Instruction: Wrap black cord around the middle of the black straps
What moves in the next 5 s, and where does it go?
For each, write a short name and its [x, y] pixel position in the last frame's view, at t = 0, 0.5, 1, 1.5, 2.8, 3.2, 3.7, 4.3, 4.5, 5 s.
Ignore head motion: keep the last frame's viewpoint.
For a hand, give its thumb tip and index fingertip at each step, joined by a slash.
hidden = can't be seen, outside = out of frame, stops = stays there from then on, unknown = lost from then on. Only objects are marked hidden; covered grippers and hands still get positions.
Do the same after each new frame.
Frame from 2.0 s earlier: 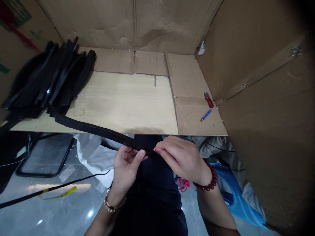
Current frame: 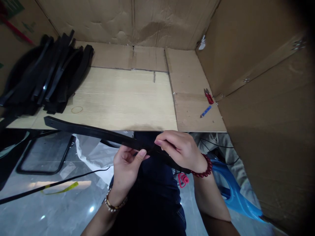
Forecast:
small bundle of black straps: [129, 142] [127, 144] [131, 142] [133, 142] [127, 145] [127, 139] [126, 146] [120, 135] [117, 137] [119, 135]
black cord: [151, 149] [150, 148] [150, 148] [148, 148] [147, 149] [147, 148] [145, 151] [139, 143] [135, 143] [136, 146]
left hand: [146, 149]/[140, 144] [143, 150]/[137, 145] [147, 150]/[140, 144] [148, 150]/[140, 142] [143, 152]/[136, 144] [140, 147]/[134, 140] [140, 156]/[134, 145] [136, 138]/[126, 138] [133, 138]/[123, 140] [137, 140]/[128, 141]
right hand: [157, 141]/[156, 146] [155, 141]/[156, 147] [155, 142]/[154, 147] [151, 149]/[152, 152] [149, 142]/[150, 147] [152, 145]/[150, 148] [148, 146]/[148, 149] [142, 149]/[136, 150] [139, 153]/[132, 146] [136, 155]/[134, 156]

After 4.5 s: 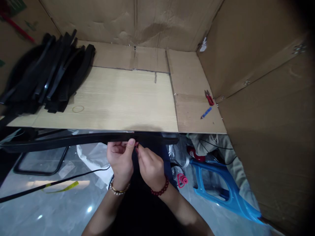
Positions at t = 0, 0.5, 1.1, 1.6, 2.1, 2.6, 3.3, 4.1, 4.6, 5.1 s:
small bundle of black straps: [118, 137] [120, 135] [123, 145] [124, 149] [126, 149] [127, 144] [122, 147] [121, 139] [123, 132] [124, 127]
black cord: [136, 143] [137, 146] [142, 152] [148, 156] [143, 156] [135, 151] [138, 150] [143, 150] [142, 147] [144, 147]
left hand: [134, 138]/[125, 140] [138, 141]/[129, 141] [141, 151]/[132, 148] [142, 158]/[134, 153] [137, 160]/[132, 151] [134, 148]/[132, 144] [139, 148]/[134, 147] [139, 147]/[131, 139] [141, 145]/[127, 136] [139, 146]/[140, 147]
right hand: [140, 153]/[133, 146] [137, 155]/[135, 156] [146, 147]/[147, 150] [155, 148]/[156, 150] [150, 149]/[149, 154] [142, 156]/[140, 166] [140, 160]/[132, 158] [150, 156]/[148, 144] [146, 150]/[143, 143] [147, 148]/[145, 145]

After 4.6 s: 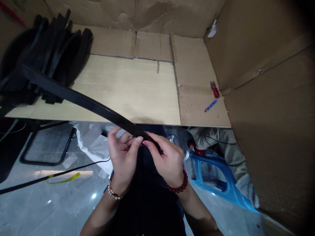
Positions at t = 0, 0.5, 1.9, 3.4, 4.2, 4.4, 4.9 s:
small bundle of black straps: [123, 123] [124, 118] [122, 128] [124, 124] [122, 129] stops
left hand: [143, 136]/[128, 127] [140, 138]/[141, 138] [135, 145]/[139, 145] [142, 143]/[142, 134] [137, 142]/[137, 137] stops
right hand: [147, 141]/[144, 135] [148, 140]/[146, 136] [144, 146]/[142, 141] [144, 145]/[140, 137] [141, 150]/[142, 141] [140, 149]/[143, 142] [141, 149]/[146, 139]

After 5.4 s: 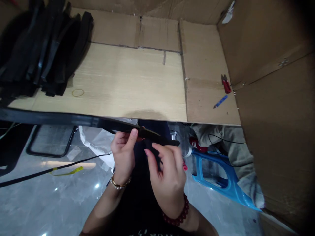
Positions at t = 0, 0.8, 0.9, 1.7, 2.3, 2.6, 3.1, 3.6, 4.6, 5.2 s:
small bundle of black straps: [121, 127] [122, 130] [122, 130] [132, 100] [164, 73] [165, 75] [139, 77] [146, 81] [128, 69] [138, 48]
black cord: [141, 132] [136, 145] [136, 145] [156, 122] [175, 92] [174, 92] [148, 94] [158, 100] [159, 98] [157, 66]
left hand: [136, 130]/[136, 132] [139, 132]/[138, 132] [139, 132]/[138, 131] [156, 117]/[152, 113] [181, 89]/[177, 89] [180, 87]/[173, 94] [152, 86]/[148, 93] [164, 95]/[160, 97] [149, 74]/[147, 75] [163, 52]/[158, 54]
right hand: [150, 150]/[151, 143] [137, 168]/[132, 156] [136, 169]/[132, 158] [162, 130]/[161, 120] [177, 94]/[173, 90] [175, 93]/[169, 99] [149, 97]/[148, 101] [159, 103]/[157, 107] [175, 112]/[174, 120] [156, 75]/[153, 83]

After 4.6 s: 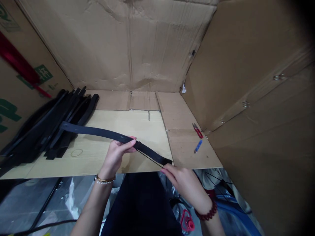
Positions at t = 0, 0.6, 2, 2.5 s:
small bundle of black straps: [123, 139] [130, 125] [118, 144] [124, 142]
black cord: [148, 156] [143, 136] [139, 153] [139, 161]
left hand: [138, 142]/[136, 139] [146, 128]/[143, 126] [136, 147]/[135, 144] [142, 151]/[137, 145]
right hand: [161, 169]/[163, 176] [143, 142]/[141, 146] [142, 149]/[142, 143] [139, 155]/[137, 155]

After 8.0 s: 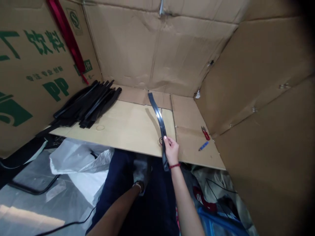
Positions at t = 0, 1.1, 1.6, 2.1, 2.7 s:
small bundle of black straps: [162, 127] [163, 123] [162, 124] [160, 124] [143, 109]
black cord: [161, 141] [161, 135] [160, 136] [159, 136] [147, 123]

